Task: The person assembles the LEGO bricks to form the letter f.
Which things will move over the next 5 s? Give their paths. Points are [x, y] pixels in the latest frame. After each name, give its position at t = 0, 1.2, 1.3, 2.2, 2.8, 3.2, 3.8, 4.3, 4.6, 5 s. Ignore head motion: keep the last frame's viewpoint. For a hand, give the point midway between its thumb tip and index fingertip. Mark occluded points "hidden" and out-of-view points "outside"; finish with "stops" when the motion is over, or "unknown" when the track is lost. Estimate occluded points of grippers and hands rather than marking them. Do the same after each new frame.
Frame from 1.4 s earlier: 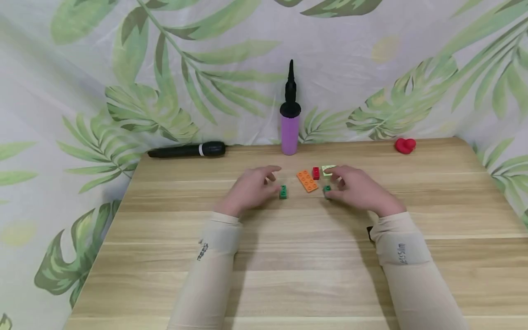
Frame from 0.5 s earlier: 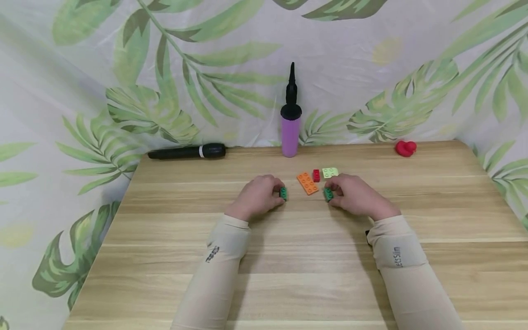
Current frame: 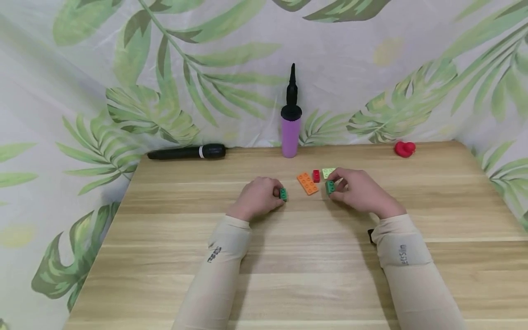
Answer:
small green LEGO brick: [331, 187] [297, 185] [296, 186] [291, 191] stops
right hand: [319, 189] [286, 187] [286, 188] [282, 195] [281, 196] [281, 196] [281, 198] [280, 195] [294, 180] [297, 183]

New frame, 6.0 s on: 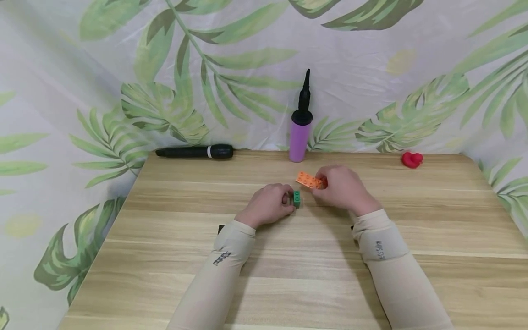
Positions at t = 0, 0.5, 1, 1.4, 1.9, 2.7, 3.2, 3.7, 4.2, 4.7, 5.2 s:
flat orange LEGO plate: [310, 181] [301, 189] [302, 194] stops
small red LEGO brick: [325, 183] [325, 183] [325, 183] [325, 183] [325, 183] [325, 183] [325, 183] [325, 183] [327, 186] [320, 179] [305, 185]
right hand: [306, 185] [298, 192] [298, 195] [297, 195] [296, 194] [296, 196] [296, 196] [321, 175] [317, 186] [310, 181] [294, 189]

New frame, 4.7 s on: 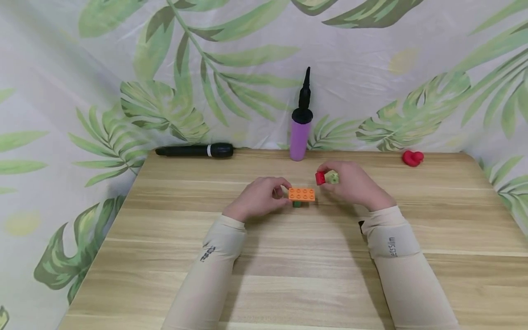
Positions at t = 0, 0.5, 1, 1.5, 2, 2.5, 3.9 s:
small red LEGO brick: [320, 178] [306, 184] [301, 188] stops
pale lime LEGO plate: [332, 178] [332, 178] [332, 178] [332, 178] [332, 178] [332, 178] [316, 177]
right hand: [310, 180] [294, 187] [288, 191] [287, 193] [287, 194] [286, 193] [304, 180]

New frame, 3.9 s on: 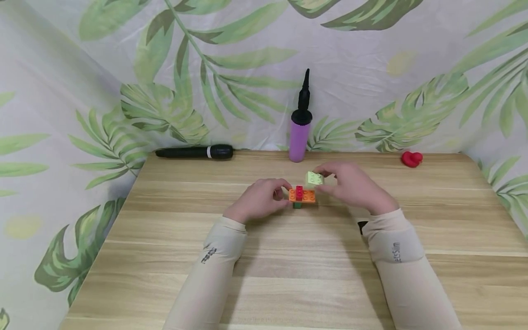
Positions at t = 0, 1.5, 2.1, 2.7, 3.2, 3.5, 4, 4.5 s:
small green LEGO brick: [297, 206] [297, 206] [297, 206] [299, 210] [309, 213] stops
pale lime LEGO plate: [315, 178] [306, 189] [306, 189] [301, 182] [288, 175] stops
left hand: [281, 197] [281, 197] [281, 197] [281, 198] [283, 200] stops
right hand: [304, 181] [294, 189] [293, 187] [294, 187] [300, 194] [302, 193] [278, 172] [275, 176]

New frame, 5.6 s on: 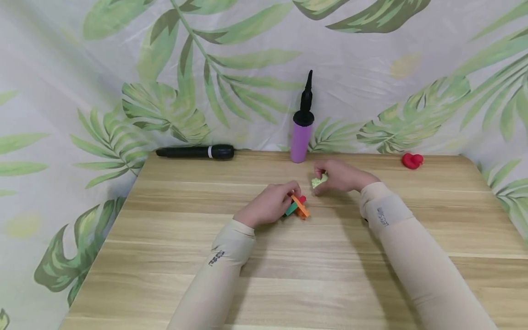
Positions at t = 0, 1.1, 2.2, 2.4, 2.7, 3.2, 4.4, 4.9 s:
small green LEGO brick: [288, 213] [330, 212] [322, 204] [323, 201] hidden hidden hidden hidden
small green LEGO brick: [294, 207] [322, 213] [318, 208] [319, 205] hidden hidden hidden hidden
flat orange LEGO plate: [299, 205] [317, 218] [316, 217] [318, 214] [318, 210] stops
small red LEGO brick: [302, 200] [310, 216] [310, 215] [309, 213] [309, 207] [315, 205] stops
pale lime LEGO plate: [319, 181] [320, 176] [342, 172] [339, 170] [334, 170] [332, 177] [327, 194] [327, 196]
left hand: [285, 198] [288, 192] [306, 211] [308, 208] stops
right hand: [307, 185] [302, 180] [324, 173] [322, 171] [318, 171] [315, 177] [312, 196] [311, 198]

